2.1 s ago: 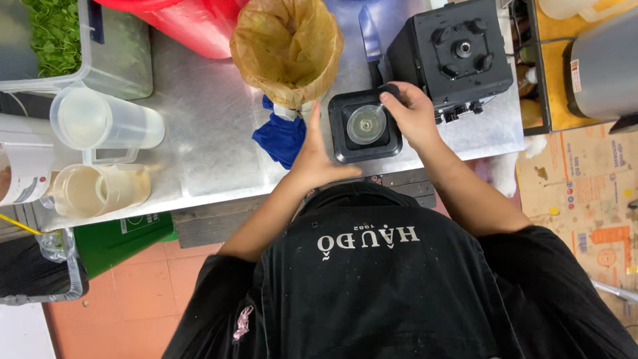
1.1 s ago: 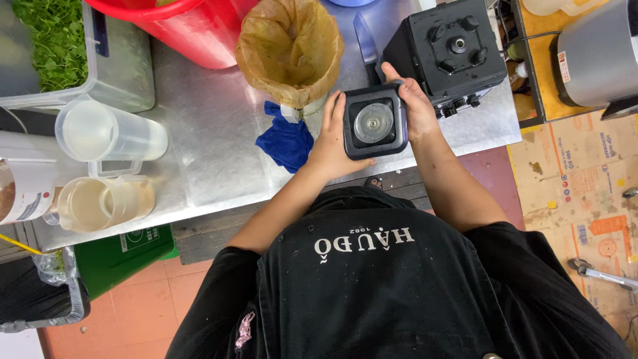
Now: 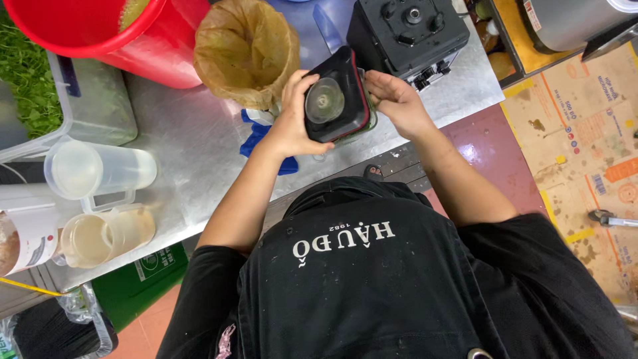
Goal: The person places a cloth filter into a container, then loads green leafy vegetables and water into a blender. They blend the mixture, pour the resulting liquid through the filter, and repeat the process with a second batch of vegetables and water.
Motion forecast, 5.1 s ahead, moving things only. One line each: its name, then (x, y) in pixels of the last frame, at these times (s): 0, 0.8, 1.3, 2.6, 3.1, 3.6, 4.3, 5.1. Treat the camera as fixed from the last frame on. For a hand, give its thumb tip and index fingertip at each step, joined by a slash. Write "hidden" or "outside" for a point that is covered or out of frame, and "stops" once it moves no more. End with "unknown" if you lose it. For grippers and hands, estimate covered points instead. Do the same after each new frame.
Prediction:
black blender lid with clear cap: (334, 98) (296, 76) (303, 72) (351, 106) (332, 126) (313, 113) (316, 102) (313, 73)
clear blender jar with greens: (359, 122) (320, 124) stops
beige-tinted plastic measuring jug: (106, 236) (106, 236) (106, 236) (106, 236) (106, 236) (106, 237) (127, 233) (183, 176)
left hand: (330, 146)/(314, 76) (283, 121)/(298, 88) (290, 115)/(297, 74) (369, 146)/(346, 77) (185, 180)/(172, 179) (127, 213)/(129, 203) (127, 261)/(133, 251) (161, 206)/(171, 196)
right hand: (378, 105)/(371, 75) (358, 103)/(347, 77) (359, 97)/(347, 66) (361, 100)/(356, 65) (339, 82)/(326, 56) (333, 129)/(303, 76) (351, 137)/(295, 67) (354, 115)/(285, 29)

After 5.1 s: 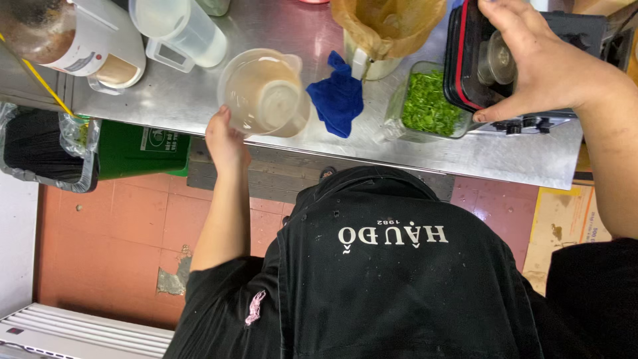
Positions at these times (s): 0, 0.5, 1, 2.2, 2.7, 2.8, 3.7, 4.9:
black blender lid with clear cap: (485, 58) (510, 55) (535, 53) (443, 86) (437, 94) (438, 91) (459, 107) outside
clear blender jar with greens: (431, 103) (431, 103) (431, 103) (431, 103) (431, 103) (431, 103) (431, 103) outside
beige-tinted plastic measuring jug: (263, 94) (358, 83) (373, 82) (361, 95) (278, 111) (256, 117) (161, 112) (330, 88)
left hand: (223, 112)/(233, 107) (309, 74)/(311, 87) (335, 64)/(320, 87) (320, 95)/(322, 103) (248, 129)/(252, 129) (230, 139)/(236, 139) (150, 136)/(159, 134) (563, 133)/(541, 122)

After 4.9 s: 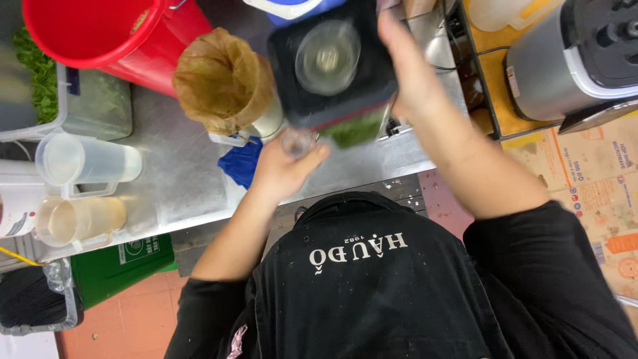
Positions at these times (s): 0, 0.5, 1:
black blender lid with clear cap: (331, 62) outside outside
clear blender jar with greens: (344, 122) (395, 38) (402, 37)
left hand: (325, 151)/(312, 147) (391, 71)/(379, 42) outside
right hand: (388, 22)/(352, 18) outside outside

